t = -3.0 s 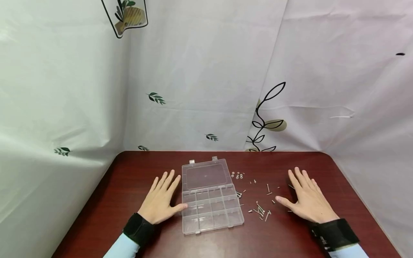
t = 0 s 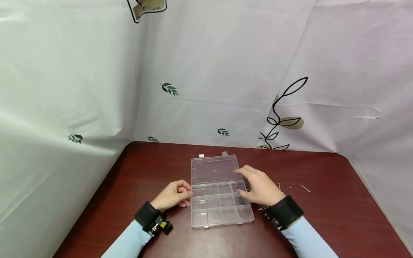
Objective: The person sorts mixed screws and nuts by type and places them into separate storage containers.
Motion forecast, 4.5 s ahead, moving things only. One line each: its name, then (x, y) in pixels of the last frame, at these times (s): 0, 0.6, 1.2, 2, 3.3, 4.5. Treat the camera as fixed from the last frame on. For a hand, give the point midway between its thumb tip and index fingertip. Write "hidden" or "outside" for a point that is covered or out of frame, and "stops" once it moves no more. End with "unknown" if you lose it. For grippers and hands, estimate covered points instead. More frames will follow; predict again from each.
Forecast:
right hand: (239, 184) (252, 182) (261, 191) (259, 192) (241, 182) (268, 211)

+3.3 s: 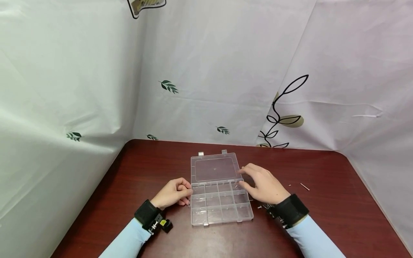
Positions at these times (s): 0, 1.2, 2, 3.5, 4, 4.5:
right hand: (241, 181) (268, 209) (263, 199) (267, 203) (270, 213) (272, 213)

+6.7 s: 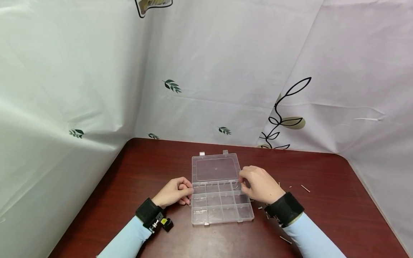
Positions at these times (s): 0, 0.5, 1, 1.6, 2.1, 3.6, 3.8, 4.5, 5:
right hand: (244, 184) (258, 183) (267, 204) (270, 209) (271, 205) (254, 184) (261, 197) (270, 222) (273, 223)

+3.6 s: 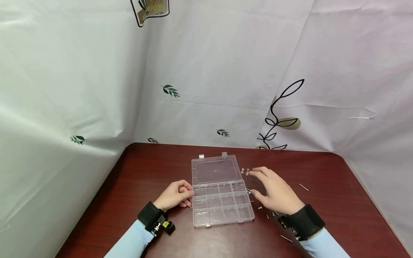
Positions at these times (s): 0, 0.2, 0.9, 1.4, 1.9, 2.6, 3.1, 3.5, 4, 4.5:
short silver screw: (268, 216) (268, 216) (268, 216) (267, 217) (265, 219) (246, 196) (239, 188) hidden hidden hidden
right hand: (252, 184) (260, 197) (270, 221) (272, 221) (271, 220) (254, 196) (242, 184) (251, 177) (272, 196) (291, 228)

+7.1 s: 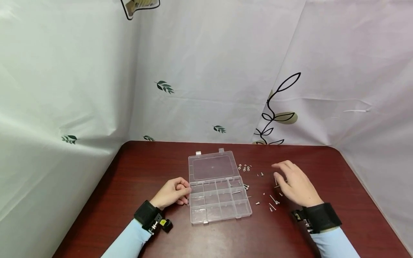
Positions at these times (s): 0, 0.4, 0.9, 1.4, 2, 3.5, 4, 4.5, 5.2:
long silver screw: (301, 182) (301, 182) (301, 182) (301, 182) (301, 182) hidden (301, 182) (300, 184) (264, 182)
long silver screw: (276, 181) (276, 181) (274, 183) (272, 183) (243, 190) (237, 193) hidden hidden hidden
right hand: (276, 172) (278, 179) (275, 184) (275, 186) (249, 192) (292, 170) (306, 184) (305, 187) (269, 185)

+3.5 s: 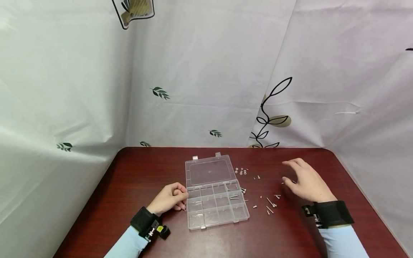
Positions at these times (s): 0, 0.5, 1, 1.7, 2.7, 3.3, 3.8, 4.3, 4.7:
long silver screw: hidden (296, 183) (296, 185) (260, 185) (234, 199) hidden hidden hidden hidden
right hand: (287, 172) (302, 185) (301, 188) (265, 187) (255, 175) (262, 183) (249, 199) (253, 201) (257, 200)

